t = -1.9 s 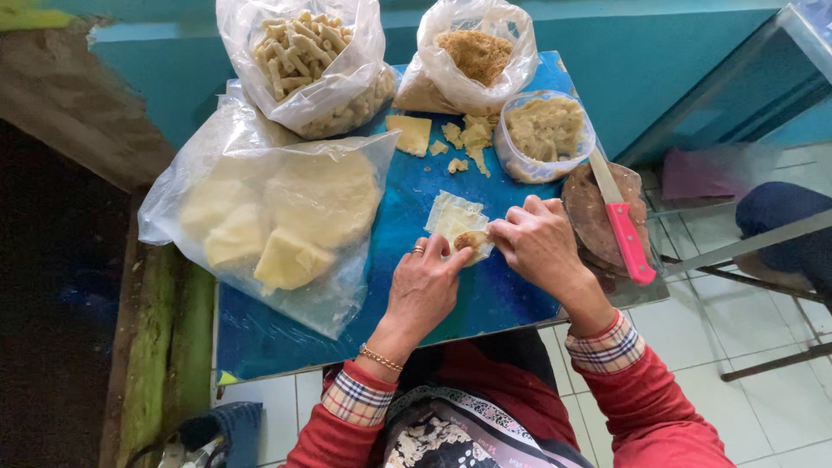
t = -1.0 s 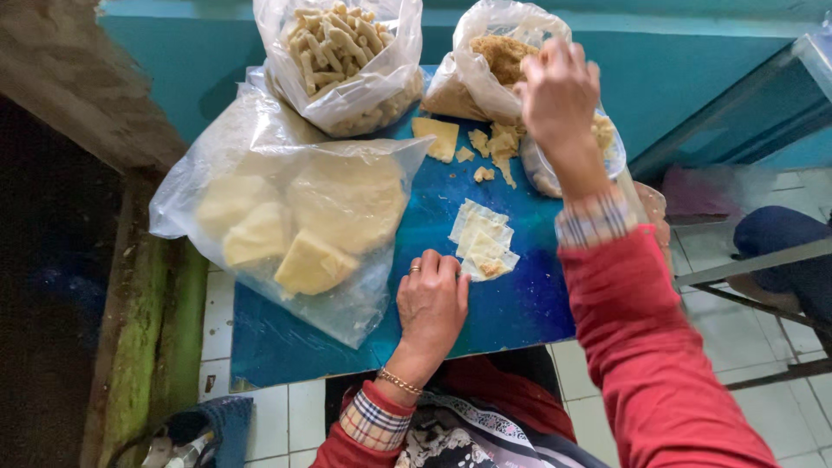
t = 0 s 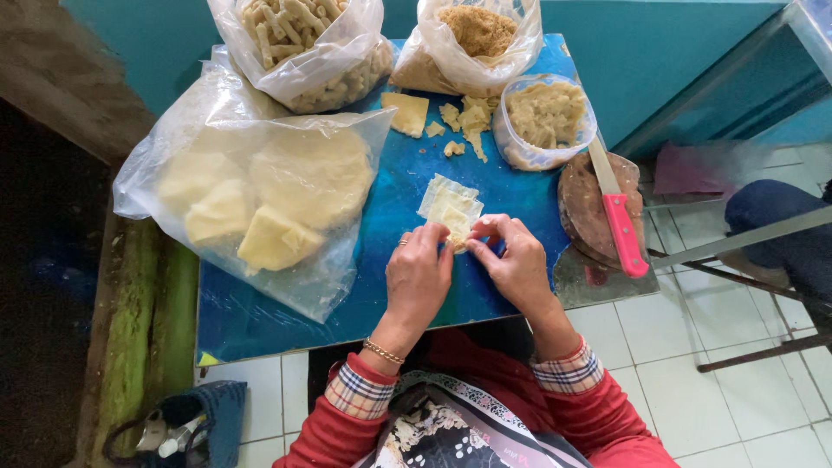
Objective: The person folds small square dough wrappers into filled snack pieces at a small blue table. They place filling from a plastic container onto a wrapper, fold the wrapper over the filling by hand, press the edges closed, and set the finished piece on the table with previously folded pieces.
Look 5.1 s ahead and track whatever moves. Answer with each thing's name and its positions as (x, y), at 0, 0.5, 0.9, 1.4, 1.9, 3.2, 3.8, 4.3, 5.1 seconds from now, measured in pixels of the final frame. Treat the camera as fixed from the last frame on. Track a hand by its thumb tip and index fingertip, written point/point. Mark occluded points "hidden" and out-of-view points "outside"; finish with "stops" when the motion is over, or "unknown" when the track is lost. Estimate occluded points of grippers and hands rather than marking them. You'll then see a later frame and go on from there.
thin dough wrapper: (456, 230) (455, 230) (456, 270) (457, 267) (461, 275) (459, 259) hidden hidden hidden
small dough scrap: hidden hidden hidden hidden hidden hidden hidden (450, 130) (454, 198)
left hand: (451, 245)/(445, 233) (445, 243)/(448, 243) (446, 284)/(447, 282) (450, 277)/(444, 270) (456, 286)/(450, 290) (453, 271)/(453, 261) (452, 264)/(447, 256) (447, 259)/(445, 257) (451, 205)/(444, 200)
right hand: (471, 243)/(479, 226) (462, 246)/(461, 237) (461, 288)/(469, 281) (464, 290)/(460, 281) (467, 290)/(471, 285) (464, 280)/(464, 250) (394, 21)/outside (448, 127)/(452, 125) (464, 198)/(462, 197)

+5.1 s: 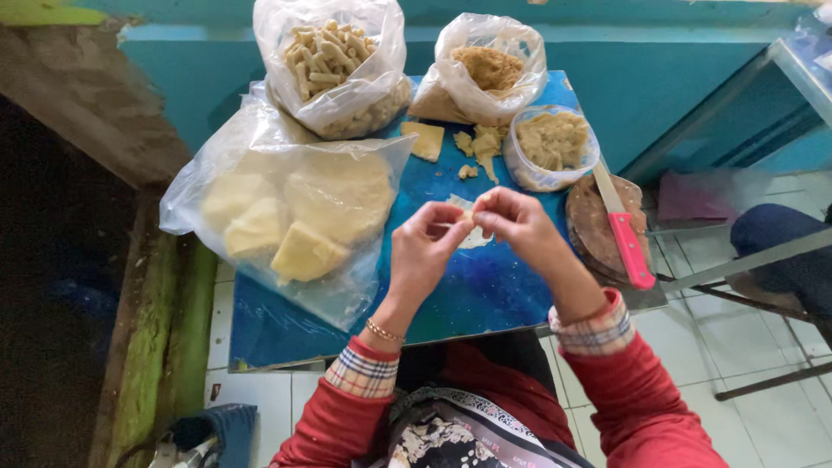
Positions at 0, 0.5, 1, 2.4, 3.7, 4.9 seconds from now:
small wooden spoon: (502, 91) (502, 91) (502, 91) (502, 91) (487, 222) (504, 70)
small dough scrap: (469, 216) (472, 221) (470, 235) hidden hidden hidden
left hand: (466, 222)/(460, 218) (461, 227)/(457, 220) (457, 245)/(458, 236) (450, 269)/(463, 253) (452, 251)/(463, 231) (447, 253)/(439, 247)
right hand: (478, 216)/(476, 215) (486, 223)/(484, 222) (485, 235)/(481, 232) (535, 162)/(540, 152) (506, 218)/(499, 213) (506, 68)/(508, 62)

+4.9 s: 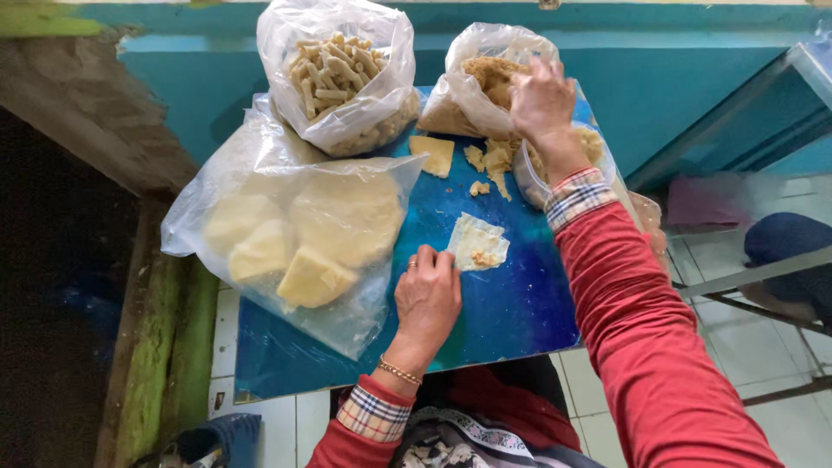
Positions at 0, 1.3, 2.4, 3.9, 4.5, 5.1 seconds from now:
thin dough wrapper: (480, 246) (475, 245) (469, 231) (469, 230) (471, 233) (471, 237)
left hand: (457, 271)/(449, 265) (469, 263)/(464, 258) (462, 236)/(461, 238) (467, 236)/(460, 231) (461, 234)/(464, 232) (463, 239)/(462, 240)
right hand: (518, 79)/(520, 72) (483, 269)/(479, 248) (472, 239)/(476, 231) (477, 237)/(477, 234) (481, 236)/(478, 232) (467, 229)/(468, 218)

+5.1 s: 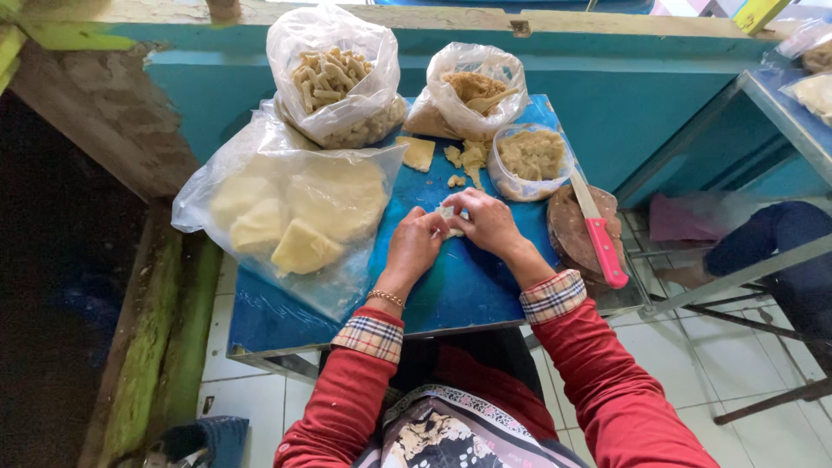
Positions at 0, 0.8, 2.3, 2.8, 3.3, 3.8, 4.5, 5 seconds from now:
thin dough wrapper: (451, 227) (450, 226) (461, 219) (486, 215) (471, 281) (470, 282) (478, 273) hidden
thin dough wrapper: (445, 212) hidden hidden (450, 232) stops
left hand: (444, 231)/(444, 231) (443, 213)/(448, 210) (445, 233)/(443, 234) (434, 234)/(433, 230) (464, 289)/(463, 283) (469, 296)/(465, 288) (468, 285)/(469, 277) (444, 261)/(433, 250)
right hand: (448, 221)/(449, 211) (456, 236)/(460, 230) (457, 213)/(457, 213) (490, 210)/(490, 209) (476, 291)/(479, 288) (478, 296)/(477, 288) (475, 303)/(480, 258) (436, 109)/(427, 99)

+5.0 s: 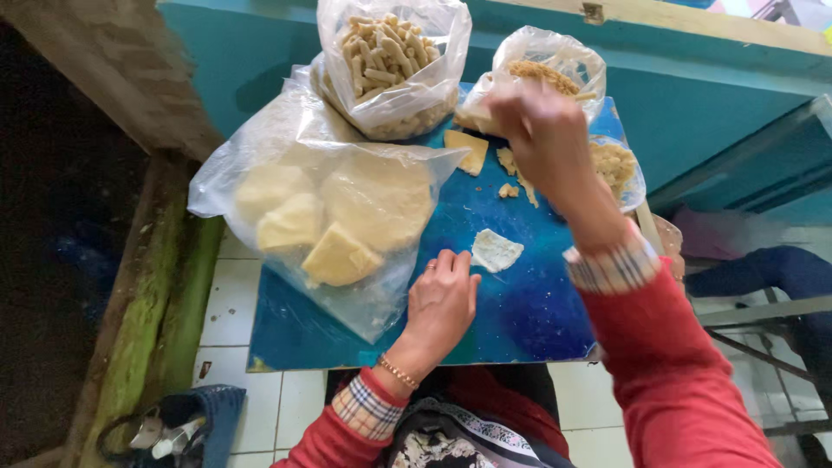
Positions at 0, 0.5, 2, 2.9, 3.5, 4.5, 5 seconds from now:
small wooden spoon: (577, 97) (577, 97) (577, 97) (573, 96) (512, 282) (503, 286) (557, 94)
thin dough wrapper: (495, 251) (497, 246) (485, 285) stops
left hand: (478, 278)/(468, 264) (482, 251)/(472, 249) (459, 307)/(466, 294) (460, 308)/(466, 296) (462, 298)/(475, 280) (452, 290)/(453, 281) (462, 291)/(450, 285)
right hand: (504, 115)/(496, 104) (513, 246)/(522, 239) (540, 251)/(515, 232) (583, 99)/(583, 103) (521, 276)/(523, 275) (530, 284)/(520, 273) (565, 81)/(571, 74)

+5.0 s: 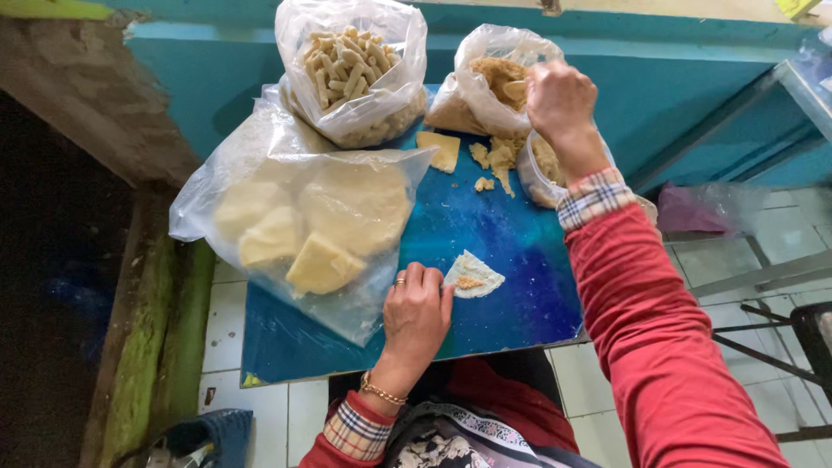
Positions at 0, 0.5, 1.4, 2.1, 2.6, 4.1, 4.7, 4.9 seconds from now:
thin dough wrapper: (473, 276) (470, 276) (466, 270) (467, 265) (465, 260) hidden hidden hidden
square stack of yellow wrappers: (438, 151) (438, 151) (438, 151) (438, 151) (438, 151) (438, 151) (446, 142) (462, 161)
left hand: (452, 288)/(439, 283) (450, 282)/(441, 281) (461, 291)/(457, 285) (463, 273)/(456, 271) (460, 258)/(454, 260) (454, 273)/(460, 259) (449, 265)/(455, 253) (444, 247)/(447, 234)
right hand: (531, 72)/(535, 66) (492, 285)/(502, 277) (472, 293)/(467, 282) (472, 277)/(473, 273) (471, 271)/(472, 264) (443, 4)/(443, 11) (450, 134)/(447, 130) (477, 149)/(468, 145)

